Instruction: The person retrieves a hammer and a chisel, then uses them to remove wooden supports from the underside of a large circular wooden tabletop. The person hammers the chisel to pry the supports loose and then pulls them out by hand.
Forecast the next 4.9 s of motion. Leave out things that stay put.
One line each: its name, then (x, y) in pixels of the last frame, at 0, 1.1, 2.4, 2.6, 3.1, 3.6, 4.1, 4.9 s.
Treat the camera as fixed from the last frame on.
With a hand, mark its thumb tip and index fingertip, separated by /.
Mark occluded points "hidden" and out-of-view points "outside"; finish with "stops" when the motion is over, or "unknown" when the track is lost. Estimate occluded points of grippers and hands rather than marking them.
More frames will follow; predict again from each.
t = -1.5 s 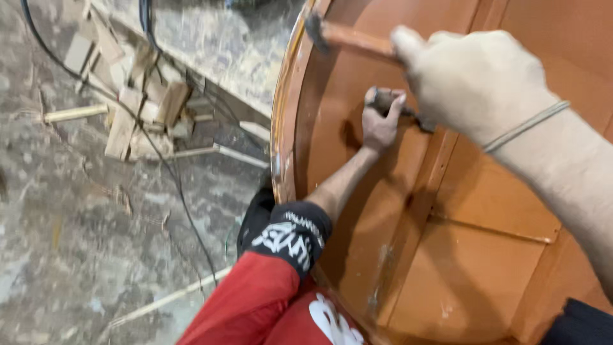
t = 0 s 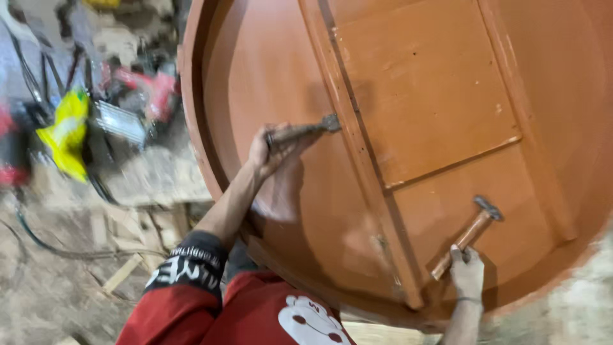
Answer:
wide metal chisel: (301, 131) (311, 135) (270, 138) (266, 150) (247, 192) (256, 218) (249, 176) (241, 122)
long wooden support strip: (354, 139) (354, 139) (411, 165) (374, 163) (336, 167) (336, 195) (328, 192) (311, 159)
left hand: (274, 123)/(291, 123) (299, 148)/(286, 148) (263, 167)/(257, 169) (261, 177)/(255, 178) (252, 222)/(250, 218) (262, 246)/(261, 243) (254, 205)/(251, 203) (239, 151)/(229, 130)
right hand: (451, 239)/(453, 242) (434, 246)/(454, 254) (446, 310)/(475, 295) (425, 321)/(450, 307) (381, 298)/(410, 288) (368, 291)/(383, 277) (359, 281)/(371, 277) (354, 176)/(362, 156)

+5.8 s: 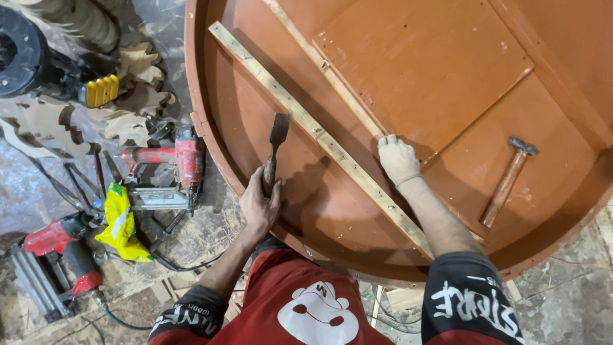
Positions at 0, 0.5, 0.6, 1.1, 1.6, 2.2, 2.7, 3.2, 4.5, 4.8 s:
wide metal chisel: (273, 153) (274, 153) (273, 154) (260, 158) (261, 156) (262, 154) (263, 153) (263, 154) (234, 109) (225, 115)
broken wood splinter: (473, 236) (473, 236) (473, 236) (473, 236) (453, 230) (467, 223) (444, 221) (449, 223) hidden hidden
left hand: (278, 181)/(264, 165) (278, 181)/(263, 165) (278, 181)/(264, 166) (268, 188)/(250, 173) (268, 186)/(253, 171) (269, 183)/(254, 168) (270, 184)/(255, 168) (269, 182)/(255, 169) (246, 137)/(230, 126) (241, 141)/(224, 132)
right hand: (383, 146)/(384, 144) (392, 154)/(396, 153) (407, 161)/(407, 158) (458, 325)/(459, 324) (445, 243)/(456, 227) (454, 221)/(463, 220) (442, 225)/(448, 219) (438, 225)/(453, 219) (459, 200)/(461, 192) (321, 66)/(323, 52)

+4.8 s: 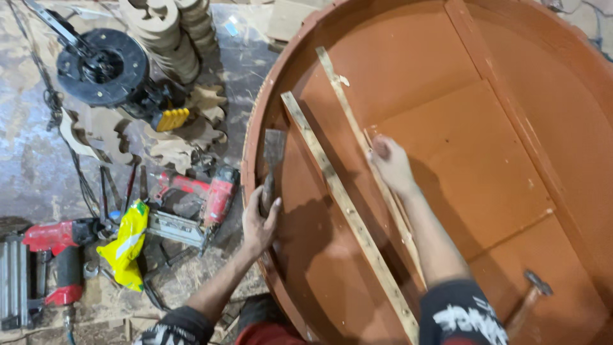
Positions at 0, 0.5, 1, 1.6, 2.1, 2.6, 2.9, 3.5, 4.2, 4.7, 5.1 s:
right hand: (368, 155)/(372, 143) (336, 81)/(336, 82) (348, 102)/(346, 99) (338, 106)/(339, 96) (357, 136)/(354, 137) (401, 300)/(396, 302) (377, 172)/(372, 164) (371, 155)/(370, 154) (372, 150)/(364, 144) (371, 157)/(371, 155) (373, 157)/(373, 156)

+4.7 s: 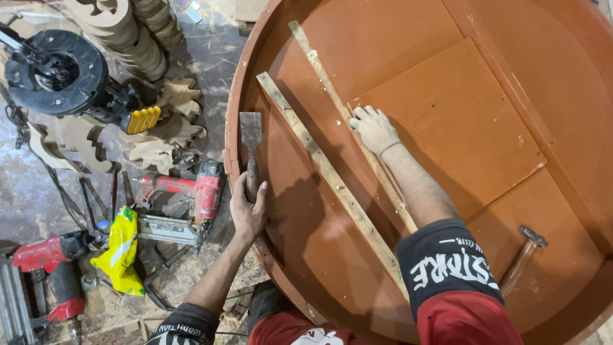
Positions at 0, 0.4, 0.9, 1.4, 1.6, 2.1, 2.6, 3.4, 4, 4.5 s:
right hand: (357, 129)/(357, 128) (358, 130)/(359, 129) (361, 128)/(361, 127) (358, 127)/(360, 122) (356, 128)/(357, 125) (357, 127)/(361, 124) (350, 118)/(350, 116) (351, 136)/(351, 136) (376, 175)/(373, 171) (354, 129)/(354, 127)

